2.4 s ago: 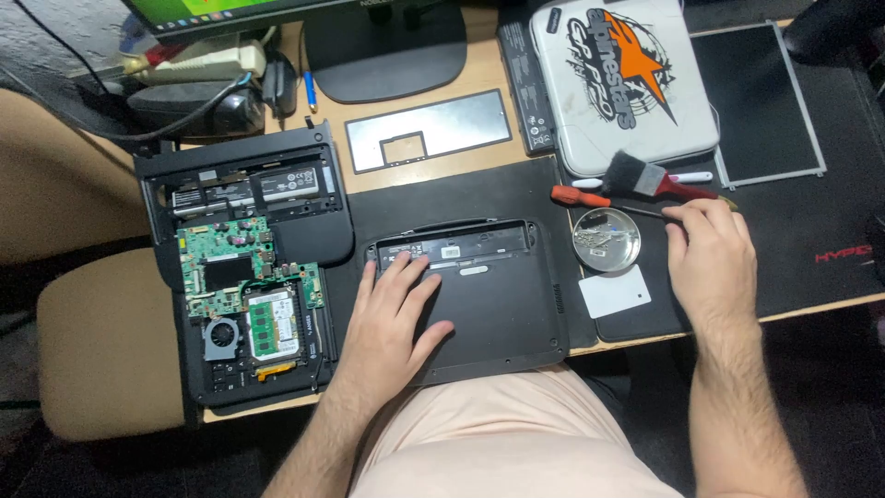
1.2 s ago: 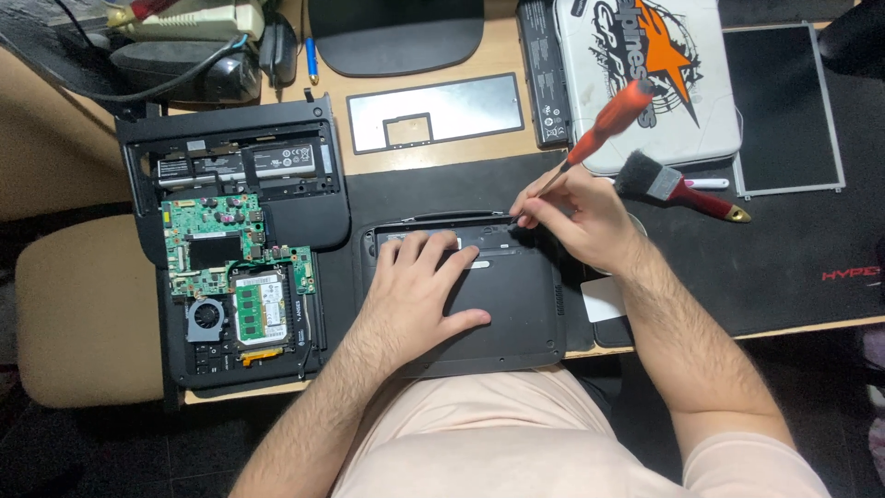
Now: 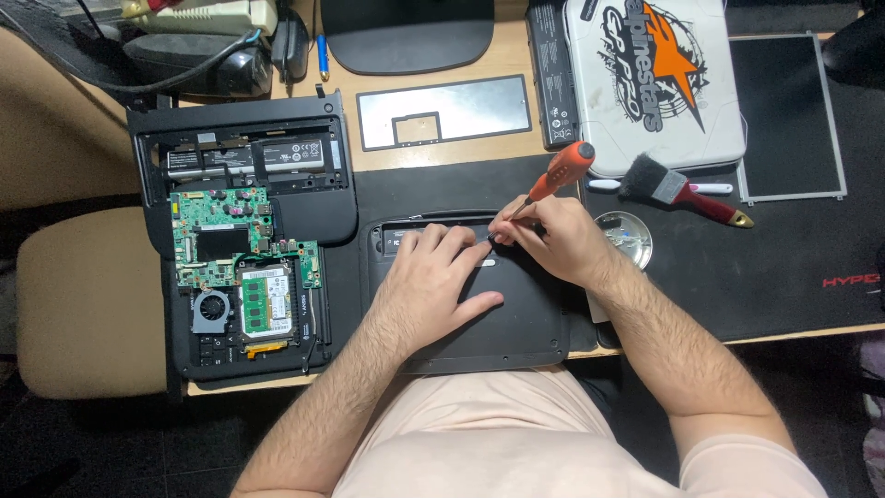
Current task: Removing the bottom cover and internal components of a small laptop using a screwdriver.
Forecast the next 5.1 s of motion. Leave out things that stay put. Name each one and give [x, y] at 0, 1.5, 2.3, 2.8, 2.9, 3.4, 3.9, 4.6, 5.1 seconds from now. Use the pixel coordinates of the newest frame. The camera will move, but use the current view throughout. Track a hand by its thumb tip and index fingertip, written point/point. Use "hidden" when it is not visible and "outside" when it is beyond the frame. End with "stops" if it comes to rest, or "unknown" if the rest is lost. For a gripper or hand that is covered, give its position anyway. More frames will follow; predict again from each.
orange-handled screwdriver: [542, 188] [529, 180] [510, 179] [521, 184] [516, 183] [565, 154] [767, 176] [707, 169] [563, 127]
left hand: [502, 296]/[484, 251] [500, 295]/[481, 256] [505, 207]/[531, 187] [505, 206]/[524, 200] [503, 205]/[516, 203] [469, 217]/[464, 204] [419, 268]/[438, 261] [387, 258]/[391, 231] [389, 258]/[398, 231]
right hand: [501, 221]/[507, 217] [491, 224]/[497, 218] [501, 222]/[489, 214] [495, 221]/[488, 233] [496, 223]/[491, 234] [510, 215]/[499, 216] [642, 210]/[629, 222] [594, 213]/[572, 231] [504, 180]/[500, 184]

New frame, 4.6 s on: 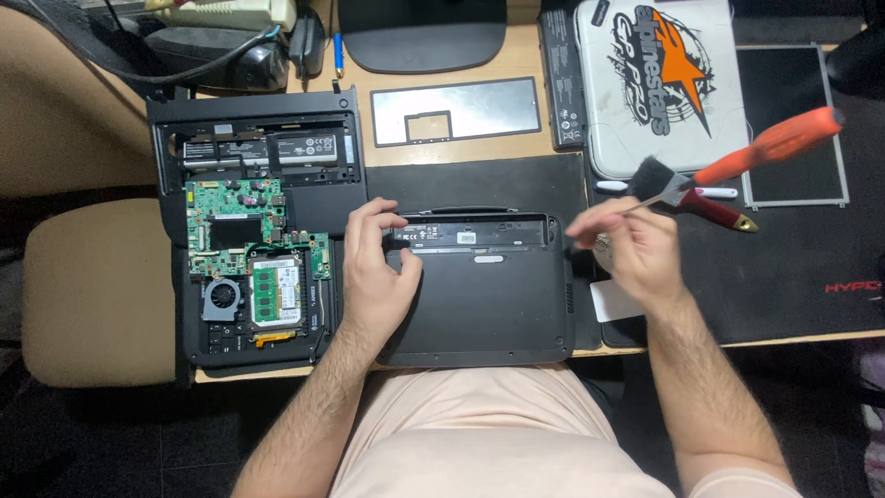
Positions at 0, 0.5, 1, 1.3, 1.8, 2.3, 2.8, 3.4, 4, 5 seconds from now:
orange-handled screwdriver: [716, 172] [576, 128] [535, 182] [526, 189] [515, 194] [518, 189] [518, 186] [517, 192] [497, 194] [764, 181]
left hand: [398, 253]/[403, 226] [400, 254]/[409, 227] [411, 253]/[424, 229] [443, 221]/[455, 197] [516, 200]/[517, 198] [509, 197]/[516, 202] [505, 199]/[513, 199] [507, 201]/[506, 202] [517, 202]/[486, 201] [435, 251]/[427, 253]
right hand: [604, 213]/[581, 230] [516, 179]/[512, 183] [489, 204]/[489, 216] [486, 206]/[483, 216] [496, 211]/[502, 228] [489, 209]/[495, 223] [491, 210]/[490, 222] [482, 214]/[488, 229] [475, 218]/[484, 232] [656, 218]/[635, 234]

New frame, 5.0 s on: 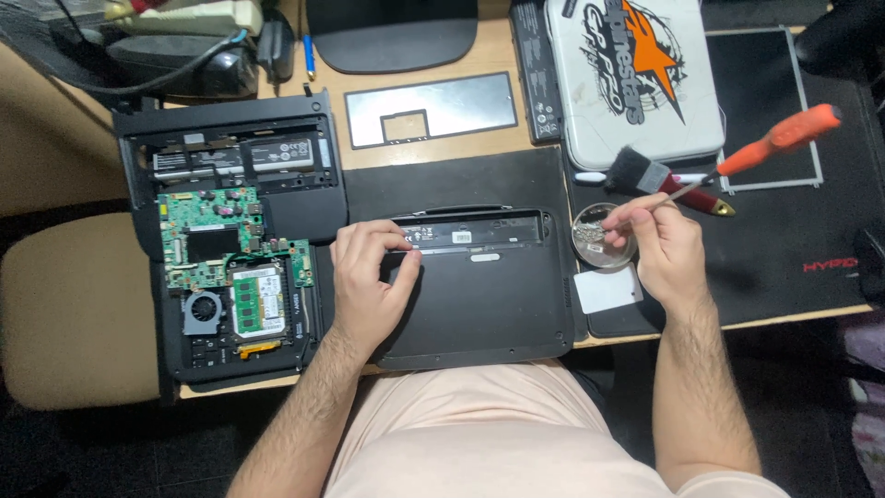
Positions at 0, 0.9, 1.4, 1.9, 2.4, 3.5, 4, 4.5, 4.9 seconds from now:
orange-handled screwdriver: [736, 163] [521, 124] [458, 188] [464, 189] [437, 193] [425, 195] [435, 198] [468, 166] [661, 133]
left hand: [416, 250]/[408, 253] [402, 254]/[398, 225] [401, 253]/[398, 234] [402, 194]/[432, 171] [444, 201]/[424, 200] [438, 200]/[416, 213] [433, 204]/[419, 210] [400, 240]/[366, 202] [403, 252]/[396, 239]
right hand: [634, 205]/[615, 222] [465, 205]/[446, 189] [431, 209]/[426, 215] [432, 213]/[435, 223] [423, 218]/[423, 230] [425, 223]/[421, 226] [416, 223]/[422, 231] [435, 206]/[419, 220] [556, 200]/[535, 221]

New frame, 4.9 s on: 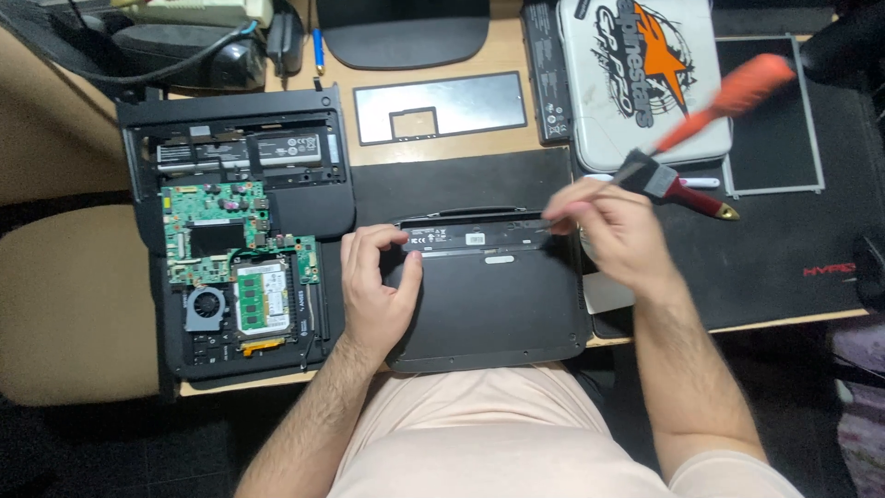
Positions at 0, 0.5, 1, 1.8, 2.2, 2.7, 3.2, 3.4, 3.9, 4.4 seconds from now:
orange-handled screwdriver: [678, 136] [779, 185] [642, 176] [429, 142] [404, 181] [402, 185] [406, 189] [403, 186] [389, 176] [400, 189]
left hand: [412, 250]/[405, 237] [385, 252]/[394, 242] [380, 254]/[389, 226] [381, 252]/[386, 227] [386, 213]/[397, 177] [419, 200]/[404, 210] [410, 207]/[412, 206] [427, 209]/[404, 196] [425, 203]/[394, 216] [420, 204]/[406, 211]
right hand: [569, 200]/[546, 221] [671, 206]/[653, 222] [537, 208]/[518, 224] [408, 216]/[403, 213] [405, 224]/[404, 224] [402, 230]/[411, 230] [399, 227]/[404, 239] stops

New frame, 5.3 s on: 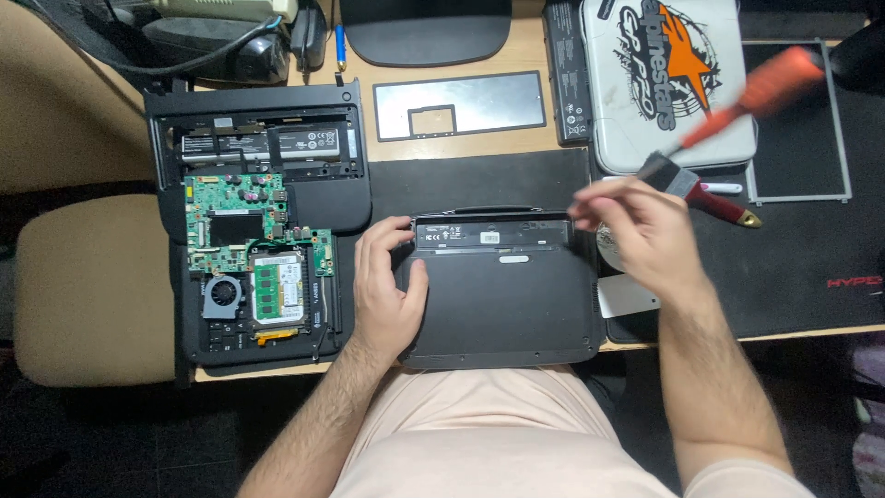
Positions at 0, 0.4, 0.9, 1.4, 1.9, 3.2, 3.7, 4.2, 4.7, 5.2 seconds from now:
orange-handled screwdriver: [702, 131] [798, 176] [789, 227] [705, 208] [700, 196] [658, 285] [622, 282] [635, 287] stops
small black laptop with carry handle: [495, 288] [495, 288] [495, 288] [484, 254] [483, 227] stops
left hand: [415, 258]/[412, 233] [411, 255]/[409, 235] [416, 270]/[423, 243] [403, 243]/[413, 221] [484, 317]/[474, 251] [484, 309]/[474, 248] [611, 282]/[649, 260] [634, 290]/[626, 286] [634, 292]/[654, 284] [636, 290]/[628, 286]
right hand: [595, 199]/[576, 199] [685, 209]/[676, 221] [669, 262]/[643, 261] [606, 240]/[580, 237] [600, 229]/[573, 238] [586, 281]/[592, 280] [595, 285]/[596, 290] [583, 280]/[597, 292] [595, 277]/[602, 298] [593, 279]/[602, 292]

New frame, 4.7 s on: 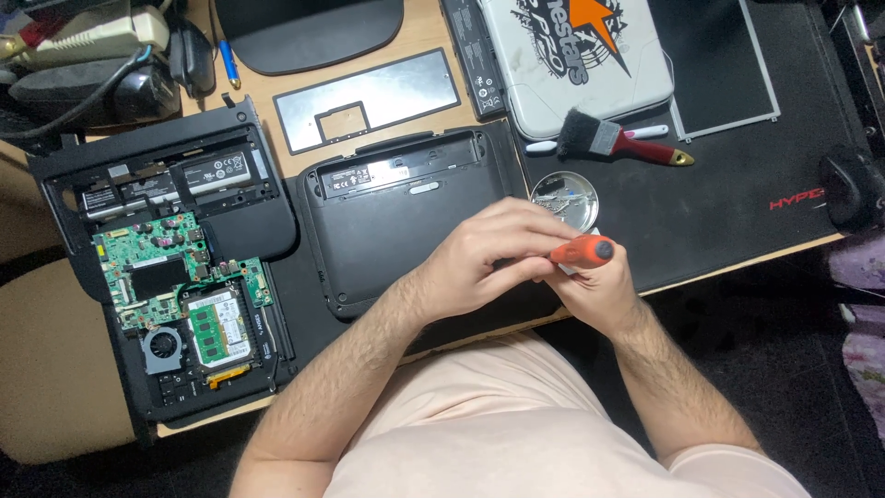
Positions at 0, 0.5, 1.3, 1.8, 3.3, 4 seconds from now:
orange-handled screwdriver: [567, 255] [576, 256] [563, 241] [571, 243] [714, 184] [631, 179]
left hand: [557, 264]/[576, 253] [566, 260]/[557, 257] [551, 249]/[565, 251] [561, 255]/[564, 250] [387, 280]/[389, 276] [346, 286]/[372, 268]
right hand: [533, 251]/[544, 270] [534, 253]/[544, 264] [536, 251]/[525, 256] [523, 258]/[515, 264] [616, 192]/[595, 206] [528, 220]/[512, 241]

